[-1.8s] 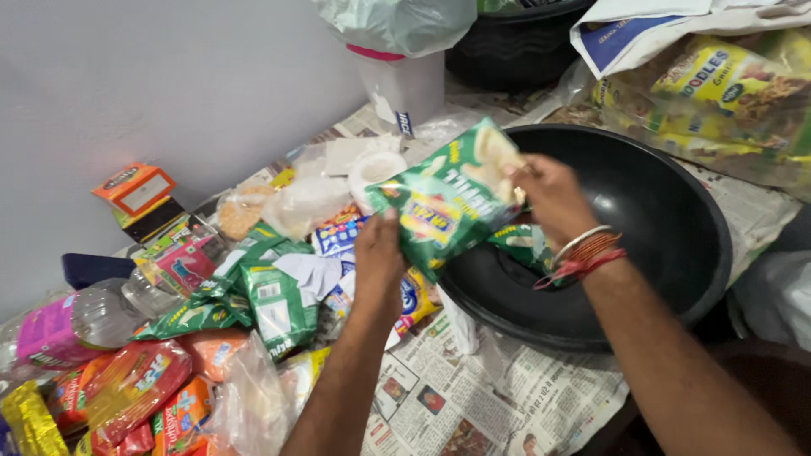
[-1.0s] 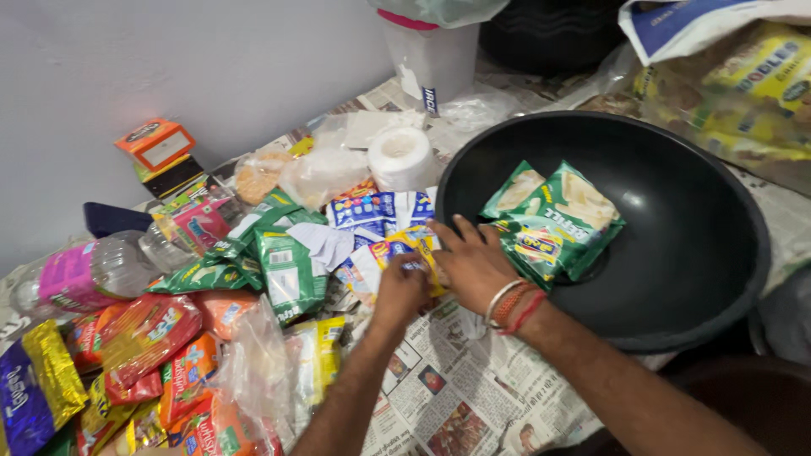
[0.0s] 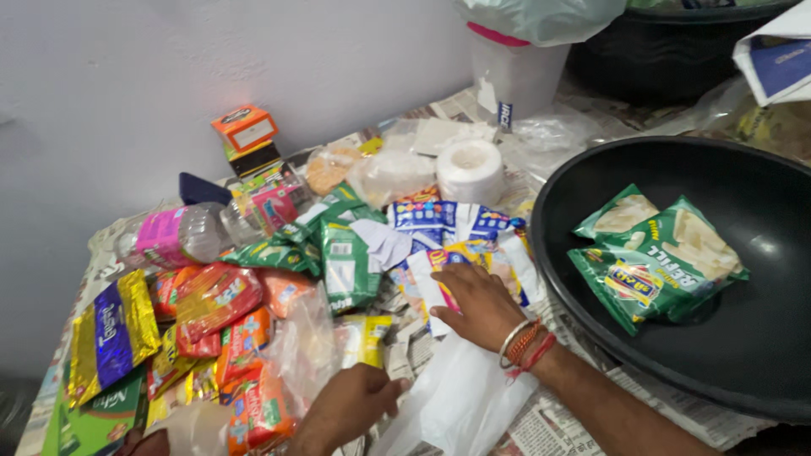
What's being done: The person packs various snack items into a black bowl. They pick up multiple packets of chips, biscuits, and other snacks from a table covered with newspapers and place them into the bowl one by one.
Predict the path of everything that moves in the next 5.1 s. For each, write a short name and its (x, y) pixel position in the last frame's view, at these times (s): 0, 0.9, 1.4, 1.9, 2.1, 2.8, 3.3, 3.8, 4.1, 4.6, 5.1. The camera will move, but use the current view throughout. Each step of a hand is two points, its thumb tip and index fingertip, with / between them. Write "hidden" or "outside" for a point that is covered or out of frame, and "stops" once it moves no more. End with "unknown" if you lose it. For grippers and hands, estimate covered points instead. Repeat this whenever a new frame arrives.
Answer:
green Refill snack packet: (347, 263) (381, 277) (427, 291) (438, 294) (440, 286) (442, 280) (430, 281) (446, 293) (464, 275) (489, 259) (531, 220)
white plastic bag: (459, 393) (486, 392) stops
left hand: (400, 380)/(384, 401) (323, 278)/(332, 278) (388, 290)/(384, 277) (369, 298)/(354, 279) (367, 306)/(374, 291) (374, 291)/(377, 290) (348, 281)/(360, 284) (356, 264)/(363, 265) (364, 249)/(377, 259) (405, 249)/(414, 261) (469, 236)/(488, 242)
right hand: (436, 312)/(435, 273) (445, 246)/(444, 230) (476, 240)/(474, 252) (495, 240)/(496, 242) (499, 235)/(499, 242) (497, 244)/(487, 258) (499, 242)/(503, 245) (516, 228)/(511, 237) (550, 214)/(534, 225) (579, 196)/(574, 208) (567, 224)/(543, 215)

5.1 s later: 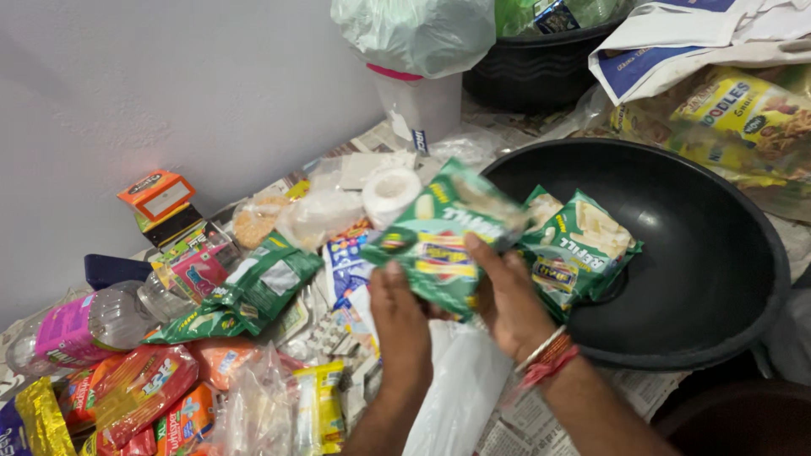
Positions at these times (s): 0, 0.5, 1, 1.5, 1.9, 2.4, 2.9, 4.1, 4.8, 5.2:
green Refill snack packet: (446, 238) (550, 214) (595, 205) stops
green Refill snack packet: (269, 279) (269, 279) (269, 279) (267, 278) (303, 324) (356, 360) (383, 374) (367, 367) (545, 186) (521, 217)
left hand: (393, 265)/(413, 266) (379, 298)/(377, 293) (330, 317)/(312, 311) (277, 302)/(272, 295) (306, 302)/(306, 285) (345, 306)/(352, 293) (321, 325)/(321, 324) (294, 303)/(309, 310) (274, 314)/(283, 315) (294, 331)/(304, 329)
right hand: (472, 237)/(456, 232) (554, 202)/(598, 183) (405, 287)/(413, 257) (389, 315)/(393, 283) (356, 373)/(358, 285) (363, 377)/(367, 326) (397, 311)/(394, 313) (400, 350)/(391, 305) (546, 198)/(581, 200) (489, 252)/(551, 205)

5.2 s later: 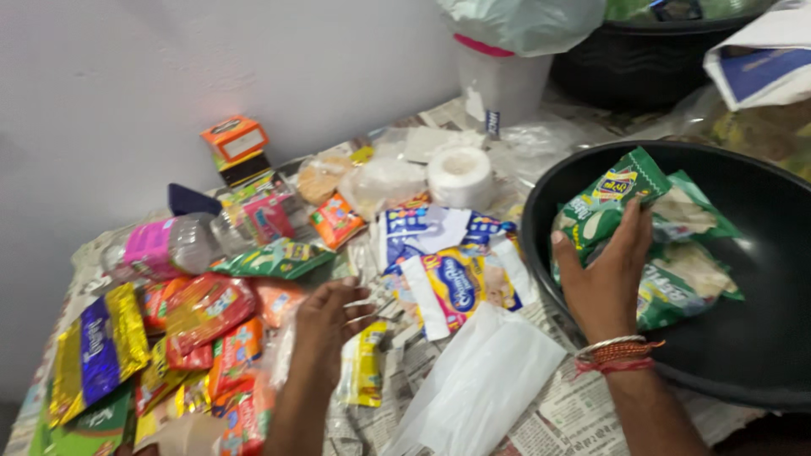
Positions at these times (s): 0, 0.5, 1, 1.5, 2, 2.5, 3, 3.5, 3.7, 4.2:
green Refill snack packet: (608, 209) (623, 221) (653, 236) stops
green Refill snack packet: (272, 261) (272, 261) (310, 251) (425, 288) (410, 293) (439, 257) (437, 253) (477, 298) (501, 333) (736, 246)
left hand: (348, 283)/(356, 283) (316, 284)/(313, 279) (337, 262)/(323, 254) (374, 296)/(400, 308) (325, 283)/(337, 268) (373, 288)/(388, 299) (358, 273)/(362, 290) (410, 279)/(413, 287) (421, 273)/(428, 281) (390, 270)/(406, 279)
right hand: (557, 242)/(637, 204) (626, 237)/(709, 205) (562, 241)/(599, 202) (477, 244)/(446, 255) (465, 274)/(453, 260) (501, 240)/(487, 250) (519, 246)/(517, 262) (480, 321)/(489, 222) (495, 316)/(486, 268) (799, 175)/outside

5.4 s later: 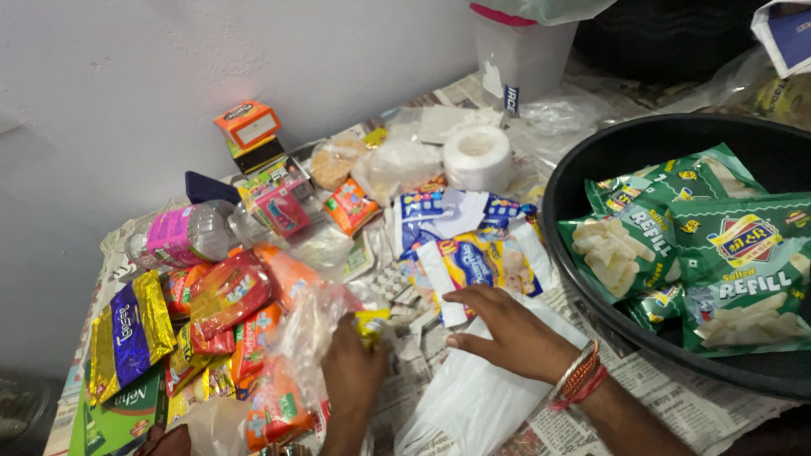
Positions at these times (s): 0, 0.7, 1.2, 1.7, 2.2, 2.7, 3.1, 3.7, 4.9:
small yellow snack packet: (371, 326) (428, 328) (425, 317) (447, 370) (483, 329) (688, 220) (630, 302) stops
crumpled clear plastic bag: (310, 336) (310, 336) (310, 336) (310, 336) (310, 336) (310, 336) (310, 336) (310, 336) (330, 327)
left hand: (384, 340)/(354, 314) (373, 301)/(434, 305) (379, 300)/(405, 301) (416, 308)/(416, 333) (442, 280)/(445, 283) (463, 308)/(462, 301) (452, 310)/(451, 303) (441, 317)/(439, 310) (331, 293)/(309, 291)
right hand: (451, 343)/(449, 298) (457, 293)/(464, 297) (464, 290)/(468, 296) (429, 343)/(418, 309) (471, 332)/(485, 263) (696, 201)/(718, 157) (651, 236)/(663, 210) (619, 291)/(621, 278) (482, 304)/(481, 285)

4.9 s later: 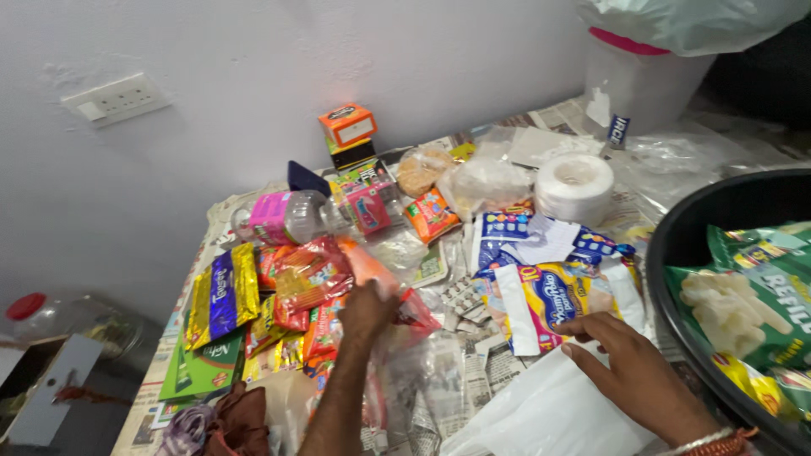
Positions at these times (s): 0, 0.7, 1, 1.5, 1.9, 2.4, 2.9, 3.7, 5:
red and yellow Pitaara packet: (291, 317) (291, 317) (311, 288) (409, 312) (527, 339) (574, 324) (785, 289) (799, 396) outside
glossy red and gold packet: (314, 272) (367, 264) (332, 259) (375, 276) (416, 272) stops
left hand: (397, 298)/(375, 292) (387, 291)/(365, 289) (319, 272)/(298, 273) (328, 278)/(295, 263) (504, 366)/(522, 339) (541, 361)/(544, 363) (511, 376)/(521, 381) (492, 386)/(497, 386) (482, 363)/(484, 361)
right hand: (562, 347)/(562, 325) (541, 362)/(540, 338) (543, 364)/(542, 342) (537, 385)/(535, 360) (548, 325)/(522, 327) (584, 298)/(580, 280) outside (799, 364)/outside outside

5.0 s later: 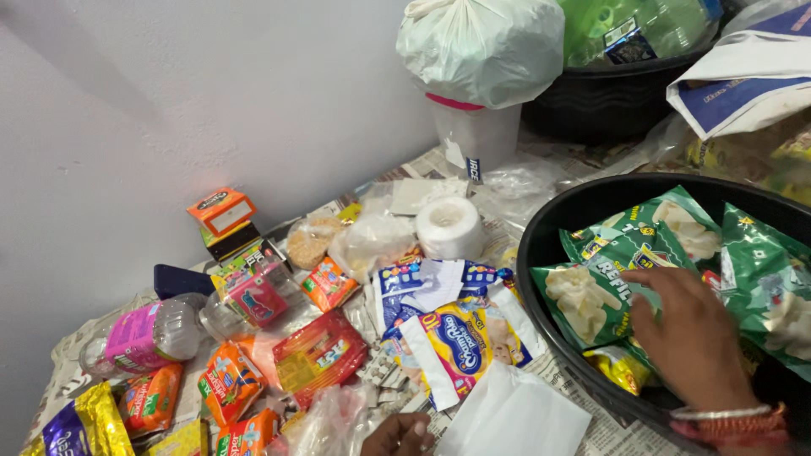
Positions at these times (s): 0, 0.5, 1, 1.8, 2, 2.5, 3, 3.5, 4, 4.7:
red and yellow Pitaara packet: (710, 281) (696, 351) stops
strip of MamyPoko diaper packs: (454, 327) (474, 330) (477, 348) (454, 433) outside outside outside outside outside outside
left hand: (419, 428)/(421, 425) (428, 362)/(406, 330) (457, 390)/(427, 349) outside/(395, 448) outside/(380, 429) (357, 434)/(364, 424) (218, 422)/(245, 435) (166, 413)/(203, 447) (163, 430)/(199, 438) outside/(275, 383)
right hand: (637, 302)/(632, 278) (506, 399)/(496, 378) (492, 408)/(487, 347) (463, 406)/(458, 350) (441, 447)/(423, 389) (449, 380)/(430, 325) (361, 432)/(361, 363) outside/(299, 439) outside/(316, 428) (332, 423)/(341, 377)

